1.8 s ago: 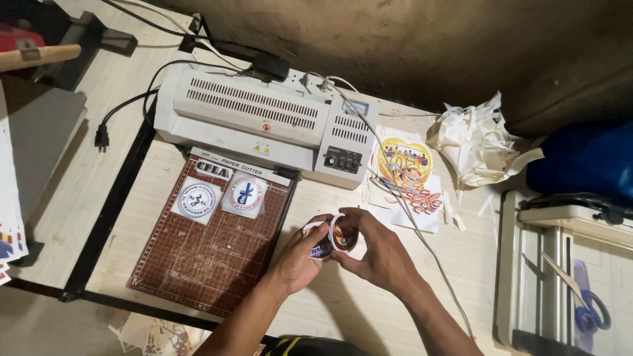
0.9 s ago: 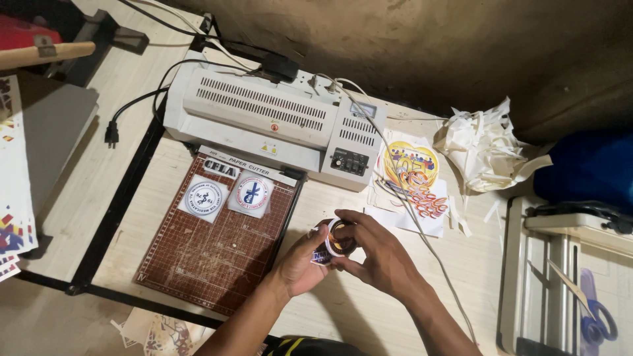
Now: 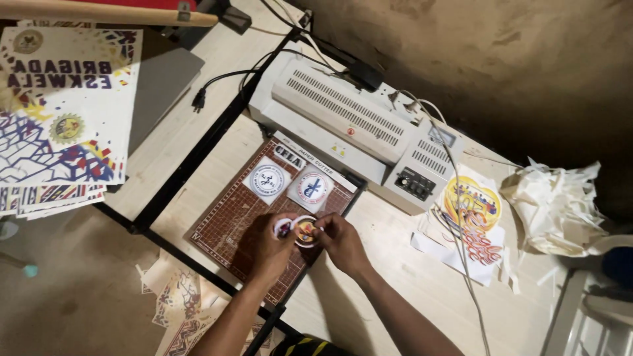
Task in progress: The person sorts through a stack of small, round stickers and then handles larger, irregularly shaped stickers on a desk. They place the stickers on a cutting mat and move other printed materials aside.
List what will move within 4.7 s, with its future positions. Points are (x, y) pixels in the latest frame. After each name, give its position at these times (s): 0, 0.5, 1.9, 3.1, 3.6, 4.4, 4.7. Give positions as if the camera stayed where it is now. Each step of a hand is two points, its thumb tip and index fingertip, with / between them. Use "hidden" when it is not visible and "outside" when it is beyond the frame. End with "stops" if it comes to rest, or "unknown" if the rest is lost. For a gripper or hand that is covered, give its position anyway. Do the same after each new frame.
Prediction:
round black and gold emblem stickers: (306, 231) (288, 212) (294, 211) stops
stack of purple logo stickers: (283, 228) (274, 205) (392, 261) (411, 259) stops
left hand: (299, 229)/(296, 217) (284, 208)/(279, 198) (378, 233)/(398, 239) (410, 257)/(426, 252) (401, 255)/(409, 257) (400, 253)/(410, 244) (408, 255)/(412, 239)
right hand: (317, 231)/(319, 228) (314, 239)/(316, 232) (378, 280)/(397, 251) (418, 264)/(435, 240) (431, 261)/(433, 254) (428, 257)/(432, 256) (425, 258)/(427, 252)

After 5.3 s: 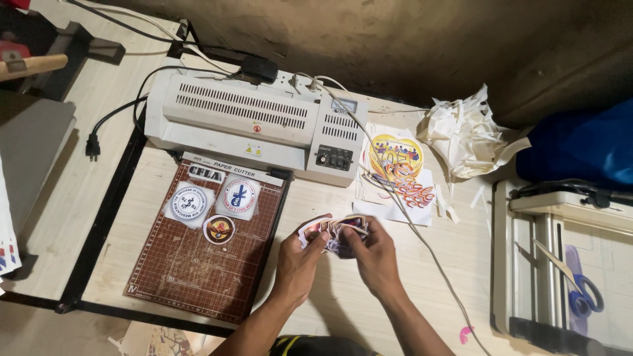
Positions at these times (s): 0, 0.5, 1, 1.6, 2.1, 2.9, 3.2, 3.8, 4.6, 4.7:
stack of purple logo stickers: (334, 234) (337, 239) (337, 235) (339, 220) (334, 222) stops
left hand: (327, 235)/(331, 219) (330, 236)/(338, 225) (329, 232)/(335, 228) (320, 224)/(329, 219) (319, 223)/(327, 219) (315, 220)/(327, 216) (310, 218)/(323, 213) (311, 219)/(323, 214) (306, 216)/(318, 222) (308, 217)/(320, 213)
right hand: (347, 229)/(346, 224) (346, 236)/(345, 233) (346, 230)/(345, 224) (359, 211)/(358, 210) (348, 215)/(347, 211) (344, 217)/(342, 213) (346, 215)/(342, 212) (348, 214)/(343, 211) (363, 211)/(358, 209) (354, 214)/(352, 211)

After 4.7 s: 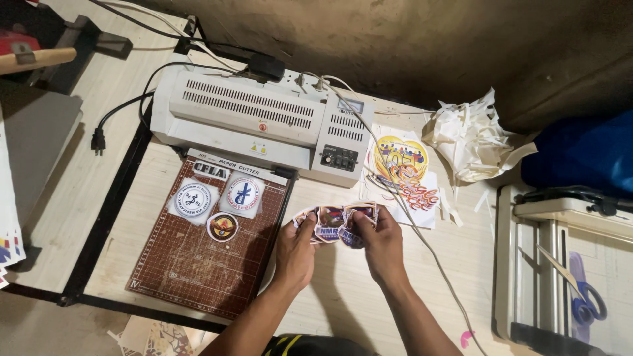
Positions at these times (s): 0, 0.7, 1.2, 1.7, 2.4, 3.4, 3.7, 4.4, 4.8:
left hand: (312, 215)/(324, 212) (315, 219)/(323, 219) (314, 218)/(322, 215) (314, 220)/(326, 215) (323, 221)/(330, 218) (317, 218)/(329, 215) (323, 221)/(328, 219) (324, 222)/(331, 221) (326, 218)/(335, 219)
right hand: (359, 214)/(356, 210) (374, 205)/(370, 202) (366, 205)/(362, 202) (372, 201)/(365, 199) (358, 210)/(352, 206) (361, 206)/(355, 205) (349, 213)/(345, 203) (349, 213)/(344, 204) (350, 209)/(344, 210)

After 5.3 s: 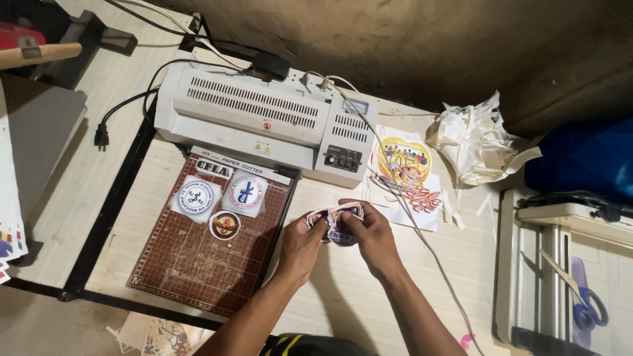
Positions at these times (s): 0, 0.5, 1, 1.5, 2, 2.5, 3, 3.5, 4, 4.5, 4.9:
stack of purple logo stickers: (335, 222) (339, 216) (338, 218) (329, 220) (329, 226) (321, 241) (317, 244) (320, 238) stops
left hand: (325, 221)/(333, 217) (318, 213)/(330, 214) (323, 214)/(331, 214) (326, 212)/(332, 215) (321, 215)/(341, 214) (306, 214)/(336, 217) (301, 212)/(337, 217) (309, 217)/(334, 222) (310, 220)/(332, 226) stops
right hand: (346, 214)/(341, 204) (363, 198)/(356, 198) (359, 203)/(350, 201) (364, 201)/(353, 202) (336, 215)/(336, 190) (315, 271)/(313, 205) (316, 270)/(303, 211) (314, 265)/(327, 239) (314, 262)/(321, 239) (317, 260)/(323, 236) (317, 258)/(322, 239)

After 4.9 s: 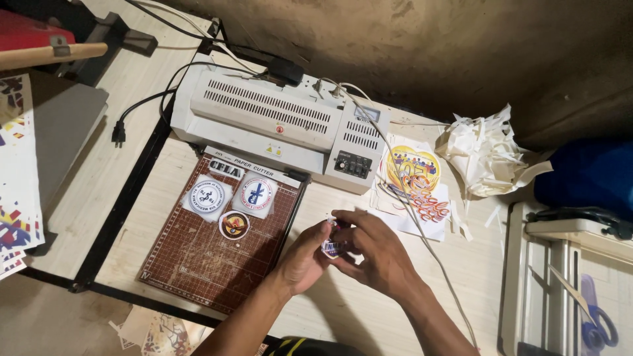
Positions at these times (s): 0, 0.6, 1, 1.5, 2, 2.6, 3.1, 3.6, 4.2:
stack of purple logo stickers: (333, 239) (324, 235) (246, 228) (236, 223) stops
stack of orange Eagle lettering stickers: (426, 204) (426, 204) (426, 204) (426, 204) (426, 204) (432, 203) (442, 194) (406, 234) (350, 215)
left hand: (326, 225)/(349, 228) (313, 237)/(318, 238) (234, 236)/(235, 231) (229, 225)/(218, 221) (323, 210)/(320, 204) (408, 225)/(408, 220) (422, 222)/(422, 196) (404, 237)/(409, 216) (341, 204)/(359, 201)
right hand: (331, 258)/(338, 239) (317, 257)/(319, 231) (301, 270)/(301, 245) (308, 268)/(308, 247) (408, 222)/(413, 211) (421, 189)/(420, 181) (457, 201)/(458, 195) (398, 222)/(399, 212) (394, 216)/(402, 206)

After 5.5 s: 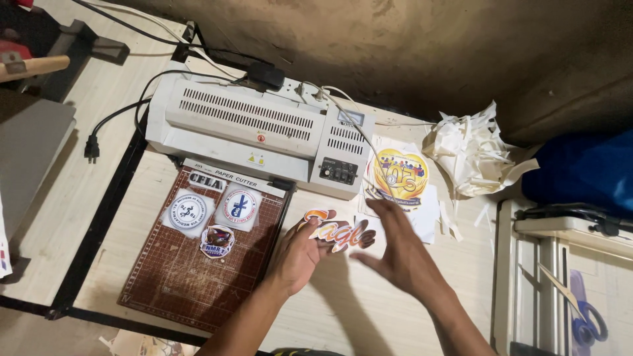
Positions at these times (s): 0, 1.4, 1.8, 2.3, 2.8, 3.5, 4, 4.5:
left hand: (313, 219)/(332, 214) (300, 213)/(314, 210) (316, 226)/(341, 214) (329, 227)/(342, 222) (330, 229)/(336, 224) (327, 229)/(340, 226) stops
right hand: (354, 252)/(370, 199) (342, 262)/(346, 237) (339, 259)/(348, 231) (337, 247)/(355, 225) (339, 235)/(348, 228) (345, 229)/(349, 229) stops

